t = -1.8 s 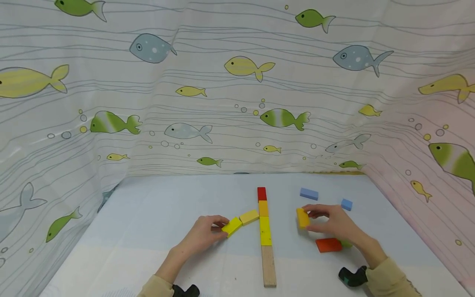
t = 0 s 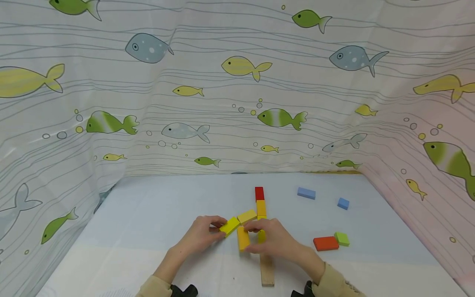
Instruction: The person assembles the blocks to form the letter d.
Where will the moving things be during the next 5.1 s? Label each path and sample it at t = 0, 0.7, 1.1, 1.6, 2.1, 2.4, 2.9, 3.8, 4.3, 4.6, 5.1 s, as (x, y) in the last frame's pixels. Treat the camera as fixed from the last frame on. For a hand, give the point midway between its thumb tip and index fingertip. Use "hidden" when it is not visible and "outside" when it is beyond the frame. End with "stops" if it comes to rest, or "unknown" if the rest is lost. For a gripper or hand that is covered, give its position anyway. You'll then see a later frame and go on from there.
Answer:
orange-yellow rectangular block: (243, 238) (232, 251) (230, 250) (227, 250) stops
right hand: (238, 242) (227, 258) (224, 256) (222, 257) (222, 258) (221, 257) (221, 258) (237, 244) (260, 220) (271, 209) (287, 189)

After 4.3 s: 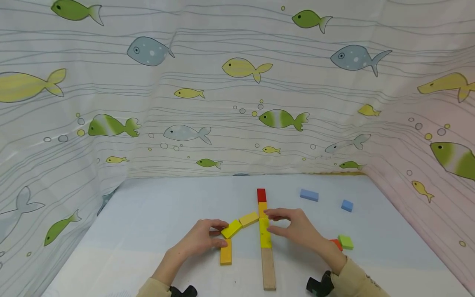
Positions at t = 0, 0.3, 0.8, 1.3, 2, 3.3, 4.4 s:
long light blue block: (310, 195) (310, 195) (310, 195) (310, 195) (309, 194) (303, 198) (300, 198)
right hand: (261, 222) (272, 211) (289, 191) (302, 188) (308, 193) (301, 197) (298, 201)

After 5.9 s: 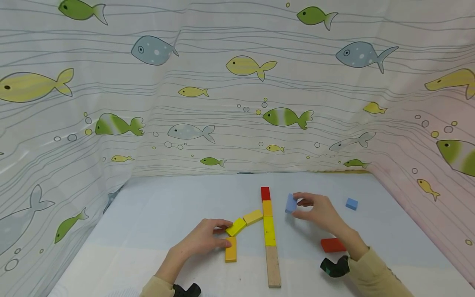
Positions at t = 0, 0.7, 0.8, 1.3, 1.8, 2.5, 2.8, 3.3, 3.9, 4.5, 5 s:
long light blue block: (292, 203) (284, 213) (282, 215) (274, 223) (265, 234) (256, 245) (252, 252) (246, 264) (244, 277) (243, 276) (240, 276)
right hand: (289, 206) (281, 216) (279, 218) (270, 226) (260, 238) (251, 250) (248, 256) (242, 269) (240, 280) stops

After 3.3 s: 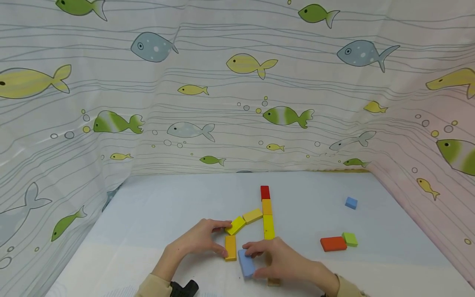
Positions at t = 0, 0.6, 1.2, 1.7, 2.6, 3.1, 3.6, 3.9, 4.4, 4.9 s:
long light blue block: (246, 263) (244, 276) (243, 275) (240, 276) stops
right hand: (242, 268) (240, 279) (240, 278) (238, 281) (236, 279) (235, 279) (237, 278) (247, 269) (285, 250) (313, 238)

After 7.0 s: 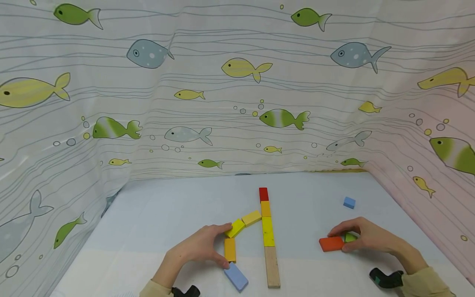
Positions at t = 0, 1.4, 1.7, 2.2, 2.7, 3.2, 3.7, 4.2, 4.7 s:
red-orange rectangular block: (332, 243) (326, 243) (317, 243) (301, 252) (291, 257) (277, 266) (267, 277) (260, 291) (254, 293)
right hand: (334, 242) (328, 242) (319, 243) (303, 251) (292, 256) (277, 266) (266, 278) (258, 294) (252, 296)

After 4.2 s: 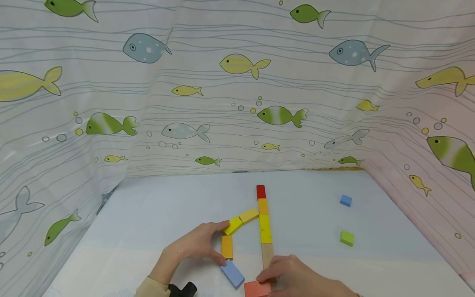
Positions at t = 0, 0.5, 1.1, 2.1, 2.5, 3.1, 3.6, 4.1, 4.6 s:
red-orange rectangular block: (258, 289) (251, 291) (245, 292) stops
right hand: (255, 291) (249, 293) outside outside (243, 295) (243, 293) (242, 293) (248, 285) (288, 238)

